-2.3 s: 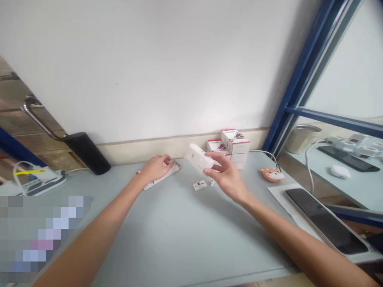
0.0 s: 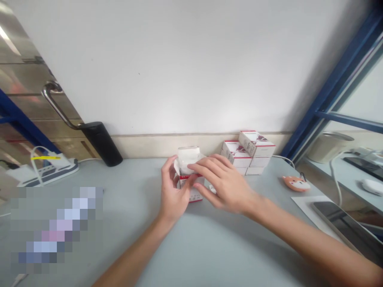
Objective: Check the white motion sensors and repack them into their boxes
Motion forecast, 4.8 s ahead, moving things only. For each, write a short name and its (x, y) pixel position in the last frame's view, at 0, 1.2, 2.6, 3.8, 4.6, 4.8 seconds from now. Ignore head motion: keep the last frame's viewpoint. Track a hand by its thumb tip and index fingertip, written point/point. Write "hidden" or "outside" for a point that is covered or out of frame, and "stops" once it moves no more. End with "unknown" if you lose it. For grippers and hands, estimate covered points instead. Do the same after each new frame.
white motion sensor in plastic bag: (188, 164) hidden hidden hidden (191, 174) hidden
white mounting bracket plate: (212, 188) hidden hidden (195, 179) stops
small white swivel mount: hidden hidden hidden hidden (232, 182) (226, 173)
left hand: (193, 175)/(180, 161) (179, 191)/(182, 170) (190, 180)/(182, 168) (195, 191)/(182, 177) (191, 191)/(185, 167) (188, 190)/(194, 171)
right hand: (196, 185)/(188, 170) (202, 177)/(194, 175) (205, 181)/(189, 175) (199, 175)/(195, 177) (230, 183)/(229, 186) (227, 176)/(227, 174)

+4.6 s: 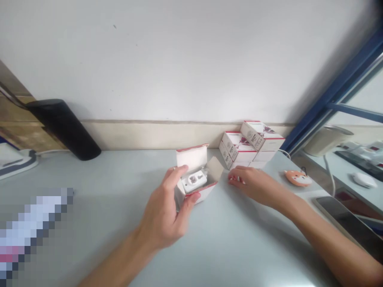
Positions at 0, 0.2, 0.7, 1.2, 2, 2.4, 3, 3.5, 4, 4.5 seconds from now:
red and white cardboard box: (196, 186) (196, 185) (195, 181) (192, 184) (200, 193) (203, 193) (192, 180) (169, 162) (161, 157) (164, 156)
white mounting bracket plate: (195, 180) (197, 177) (194, 182) (187, 178) hidden hidden hidden hidden hidden hidden
small white swivel mount: (232, 178) (231, 170) (206, 171) hidden hidden hidden hidden hidden hidden hidden
red and white cardboard box: (237, 147) (237, 147) (237, 147) (237, 147) (237, 147) (237, 147) (237, 147) (237, 147) (237, 147) (209, 164)
left hand: (190, 194)/(186, 167) (187, 194)/(197, 171) (187, 198)/(207, 182) (186, 192)/(199, 173) (191, 192)/(195, 180) (196, 193)/(186, 170) (171, 169)/(172, 166) (152, 164)/(151, 153) (156, 166)/(158, 153) (191, 177)/(185, 164)
right hand: (232, 181)/(230, 183) (234, 175)/(233, 172) (210, 171)/(211, 174) (201, 174)/(207, 179) (214, 178)/(218, 141) (214, 182)/(207, 177) (200, 206)/(203, 159) (164, 181)/(161, 173) (190, 158)/(185, 146) (219, 184)/(220, 161)

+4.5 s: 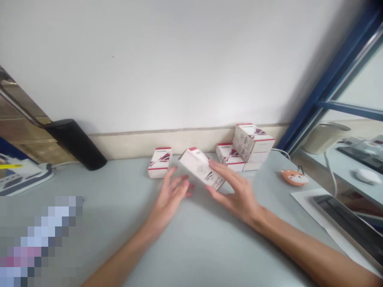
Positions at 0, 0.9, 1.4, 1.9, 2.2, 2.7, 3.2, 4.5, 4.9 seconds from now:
red and white cardboard box: (202, 169) (201, 222) (197, 205) (194, 209) (195, 208) (190, 190) (192, 190) (192, 201) (197, 193)
white motion sensor: hidden hidden hidden (191, 204) (194, 203) (189, 189) (190, 186) hidden hidden
clear plastic bag: hidden hidden hidden (191, 203) (194, 202) (190, 188) (191, 185) hidden hidden
left hand: (185, 181)/(181, 170) (219, 244)/(238, 263) (199, 208)/(201, 208) (202, 215)/(189, 188) (197, 218)/(201, 207) (191, 202)/(182, 203) (185, 195)/(191, 201) (193, 207)/(205, 201) (195, 195)/(203, 178)
right hand: (211, 187)/(210, 166) (201, 191)/(203, 195) (216, 208)/(211, 201) (216, 208)/(204, 204) (208, 212)/(206, 212) (212, 184)/(210, 186) (212, 194)/(199, 191) (205, 193)/(204, 186) (211, 183)/(210, 185)

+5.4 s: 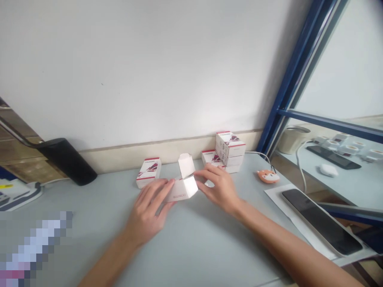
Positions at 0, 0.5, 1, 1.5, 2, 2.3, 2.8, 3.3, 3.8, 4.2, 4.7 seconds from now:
red and white cardboard box: (179, 188) (182, 181) (181, 168) (176, 171) stops
white motion sensor: hidden (200, 172) (224, 164) (209, 179) (192, 200) (183, 201) (184, 202) (188, 204) (189, 213) (196, 214) (190, 210)
clear plastic bag: hidden (202, 170) (225, 162) (210, 177) (202, 159) (187, 149) (185, 158) stops
left hand: (170, 198)/(176, 183) (173, 194)/(179, 176) (178, 158)/(187, 155) (183, 168)/(187, 159) (188, 199)/(197, 193) (178, 191)/(192, 190) (176, 198)/(192, 193) (179, 204)/(193, 190) (184, 203)/(195, 225) (187, 206)/(204, 208) (182, 204)/(198, 203)
right hand: (196, 178)/(193, 177) (208, 164)/(209, 168) (246, 151)/(244, 155) (227, 157)/(228, 163) (216, 140)/(219, 142) (189, 146)/(190, 145) (190, 161)/(183, 157) (191, 178)/(195, 187) (243, 133)/(239, 142) (261, 124)/(261, 130) (229, 152)/(236, 158)

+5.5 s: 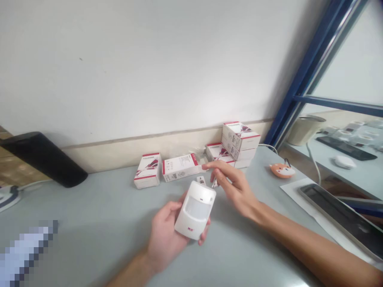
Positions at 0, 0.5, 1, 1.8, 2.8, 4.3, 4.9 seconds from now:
white motion sensor: (195, 210) (194, 209) (189, 207) (164, 185) (186, 196) (182, 189) (188, 188)
clear plastic bag: (189, 152) (189, 152) (189, 152) (189, 149) (209, 162) (187, 169) (192, 173)
left hand: (185, 202)/(204, 210) (184, 199)/(205, 209) (181, 199)/(202, 200) (156, 186)/(166, 175) (180, 190)/(187, 179) (175, 196)/(177, 171) (184, 197)/(183, 179)
right hand: (216, 170)/(204, 169) (212, 178)/(202, 169) (207, 182)/(194, 175) (202, 157)/(198, 157) (232, 146)/(220, 146) (189, 194)/(190, 188) (192, 194)/(193, 176)

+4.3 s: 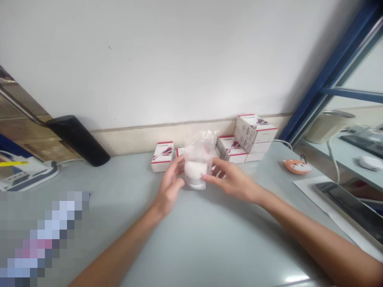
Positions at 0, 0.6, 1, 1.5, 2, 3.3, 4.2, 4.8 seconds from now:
white motion sensor: (195, 172) (201, 173) (201, 175) (200, 177) (197, 177) (201, 169) (197, 179) (199, 181)
clear plastic bag: (200, 155) (204, 160) (200, 168) (198, 173) (197, 177) (201, 170) (197, 178) (199, 180)
left hand: (189, 178)/(190, 156) (197, 180)/(196, 164) (200, 191)/(198, 166) (205, 196)/(204, 173) (206, 191)/(204, 177) (207, 190)/(189, 152) (203, 186)/(201, 169) (209, 188)/(204, 165)
right hand: (202, 177)/(202, 173) (205, 178)/(206, 162) (203, 191)/(203, 180) (206, 193)/(203, 180) (204, 200)/(203, 187) (218, 165)/(222, 168) (202, 173)/(200, 172) (205, 169)/(212, 174)

